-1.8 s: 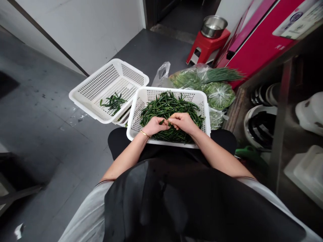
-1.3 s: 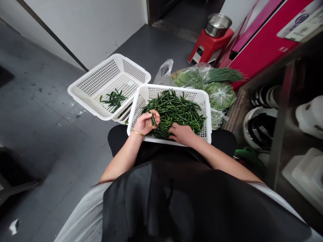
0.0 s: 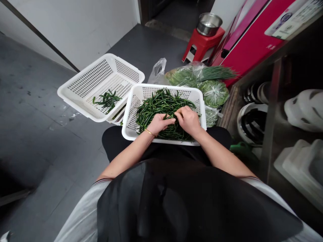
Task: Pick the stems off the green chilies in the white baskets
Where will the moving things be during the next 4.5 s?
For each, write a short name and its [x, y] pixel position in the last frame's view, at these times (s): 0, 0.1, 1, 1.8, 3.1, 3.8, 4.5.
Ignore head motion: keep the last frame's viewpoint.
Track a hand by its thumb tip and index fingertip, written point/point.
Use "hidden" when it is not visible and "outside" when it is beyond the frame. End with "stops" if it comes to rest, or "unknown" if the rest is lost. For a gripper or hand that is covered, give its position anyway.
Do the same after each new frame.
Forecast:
bunch of green chilies: [167, 118] [166, 120] [163, 123] [155, 122] [157, 128] [135, 125] [125, 126]
left hand: [177, 122]/[173, 124] [175, 118]/[172, 123] [171, 127]/[168, 125] [168, 126]/[164, 126] [165, 122]/[162, 127] [144, 122]/[142, 123] [131, 120]/[131, 124]
right hand: [176, 113]/[176, 115] [177, 114]/[178, 113] [173, 129]/[177, 129] [178, 118]/[178, 119] [166, 122]/[168, 121] [159, 138]/[163, 140] [150, 129]/[154, 130]

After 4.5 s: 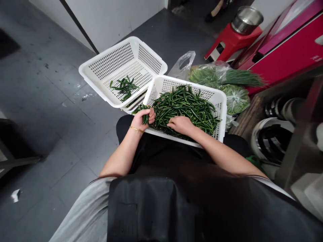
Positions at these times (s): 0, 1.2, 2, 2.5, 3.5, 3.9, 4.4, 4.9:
bunch of green chilies: [145, 115] [155, 115] [153, 120] [157, 113] [156, 113] [169, 118] [148, 111] [174, 114]
left hand: [154, 111]/[152, 114] [165, 120]/[162, 115] [161, 127]/[160, 125] [166, 115]/[165, 112] [165, 114]/[164, 111] [171, 123]/[171, 119] [156, 110]/[153, 108] [179, 120]/[177, 115]
right hand: [166, 123]/[169, 124] [165, 114]/[166, 116] [170, 129]/[172, 129] [173, 111]/[172, 111] [170, 121]/[170, 118] [175, 119]/[176, 120] [184, 117]/[184, 117] [181, 116]/[183, 120]

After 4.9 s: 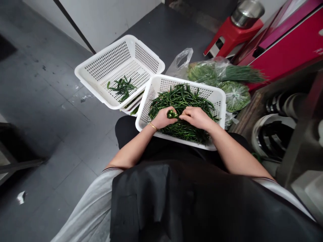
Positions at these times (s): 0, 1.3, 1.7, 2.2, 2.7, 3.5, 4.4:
bunch of green chilies: hidden hidden [139, 110] [159, 122] [138, 120] [159, 117] [150, 112]
left hand: [177, 121]/[175, 115] [181, 143]/[175, 149] [145, 108]/[147, 113] [163, 116]/[162, 120] [145, 117]/[144, 116] [170, 118]/[168, 118] [158, 109]/[155, 110]
right hand: [179, 116]/[182, 120] [178, 135]/[183, 141] [157, 125]/[157, 126] [162, 110]/[162, 111] [169, 122]/[169, 123] [187, 117]/[187, 114] [167, 122]/[167, 124]

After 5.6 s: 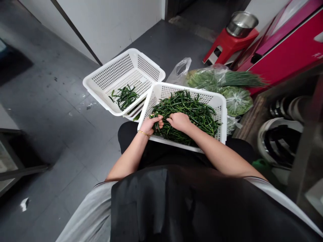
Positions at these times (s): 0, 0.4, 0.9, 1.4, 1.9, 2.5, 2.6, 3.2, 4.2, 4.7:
bunch of green chilies: [155, 122] [157, 122] [150, 125] [171, 122] [176, 128] [168, 129] [167, 129] [178, 129] [173, 126] [177, 139]
left hand: [164, 118]/[162, 118] [166, 123]/[165, 121] [157, 124]/[157, 122] [178, 127]/[177, 123] [185, 131]/[180, 130] [175, 126]/[174, 127] [171, 125]/[172, 125] [180, 131]/[180, 131] [182, 132]/[178, 129] [181, 149]/[183, 145]
right hand: [167, 121]/[170, 121] [168, 118]/[167, 120] [164, 123]/[166, 122] [180, 119]/[181, 123] [186, 122]/[186, 129] [184, 127]/[181, 126] [182, 135]/[179, 134] [184, 131]/[186, 134] [182, 130]/[181, 133] [181, 136]/[186, 143]

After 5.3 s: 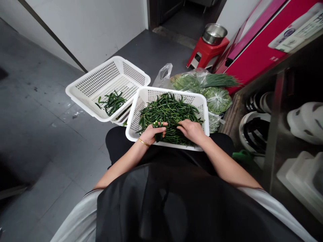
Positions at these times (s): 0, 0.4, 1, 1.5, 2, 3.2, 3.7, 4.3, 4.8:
bunch of green chilies: [158, 130] [158, 131] [155, 130] [155, 130] [161, 124] [152, 120] [156, 125] [150, 123] hidden
left hand: [166, 129]/[167, 125] [167, 128]/[164, 127] [164, 126]/[161, 126] [162, 128]/[160, 127] [169, 124]/[169, 119] [160, 126]/[158, 120] [164, 121]/[162, 118] [155, 118]/[154, 115] unknown
right hand: [178, 127]/[178, 125] [165, 138]/[172, 145] [182, 114]/[182, 115] [181, 118]/[180, 119] [176, 124]/[176, 123] [178, 125]/[178, 124] [167, 130]/[171, 132] [161, 134]/[165, 141] [173, 131]/[173, 130]

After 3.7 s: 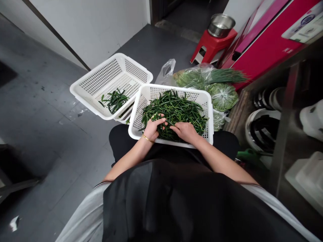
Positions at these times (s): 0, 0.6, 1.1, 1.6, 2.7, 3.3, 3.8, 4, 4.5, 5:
bunch of green chilies: [158, 122] [152, 121] hidden hidden hidden hidden hidden hidden hidden hidden
small bunch of green chilies: hidden hidden hidden hidden hidden [171, 125] [162, 126] [158, 126] [148, 128] [167, 129]
left hand: [167, 119]/[164, 116] [158, 116]/[156, 112] unknown
right hand: [169, 128]/[173, 130] [163, 131]/[168, 139] [176, 129]/[176, 127] [176, 132]/[177, 128] [184, 125]/[183, 123] [175, 125]/[175, 124] [170, 134]/[174, 138] [166, 129]/[170, 134] [166, 124]/[167, 121] [173, 122]/[175, 124]

